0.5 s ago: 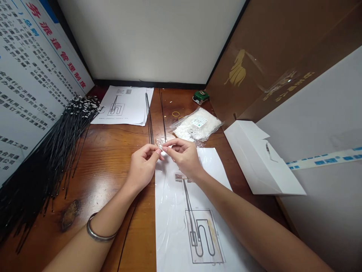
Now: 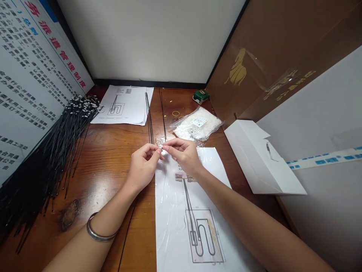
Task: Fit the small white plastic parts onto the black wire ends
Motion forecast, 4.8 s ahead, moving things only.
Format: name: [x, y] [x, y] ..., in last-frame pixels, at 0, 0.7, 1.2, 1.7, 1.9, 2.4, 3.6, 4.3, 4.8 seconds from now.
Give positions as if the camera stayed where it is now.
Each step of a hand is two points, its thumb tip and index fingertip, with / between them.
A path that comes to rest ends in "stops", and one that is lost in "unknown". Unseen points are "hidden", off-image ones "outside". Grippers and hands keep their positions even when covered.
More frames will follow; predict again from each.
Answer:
thin black wire: [132, 212] [133, 213] [133, 213] [133, 213] [133, 213] [134, 210] [138, 206] [134, 209] [135, 209]

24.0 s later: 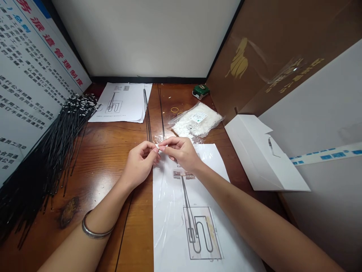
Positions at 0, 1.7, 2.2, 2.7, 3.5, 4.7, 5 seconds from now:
thin black wire: [130, 209] [158, 170] hidden hidden hidden hidden hidden
thin black wire: [162, 114] [162, 114] [162, 114] [162, 114] [165, 119] [151, 170] [153, 156]
small white plastic part: [159, 147] [178, 129] hidden hidden hidden hidden hidden
small brass-colored tool: hidden [176, 135] [176, 133] [176, 132] [176, 131] [168, 141] hidden
left hand: [161, 148]/[159, 153] [164, 171]/[166, 179] unknown
right hand: [159, 148]/[160, 148] [179, 127]/[176, 131] [179, 128]/[177, 132] unknown

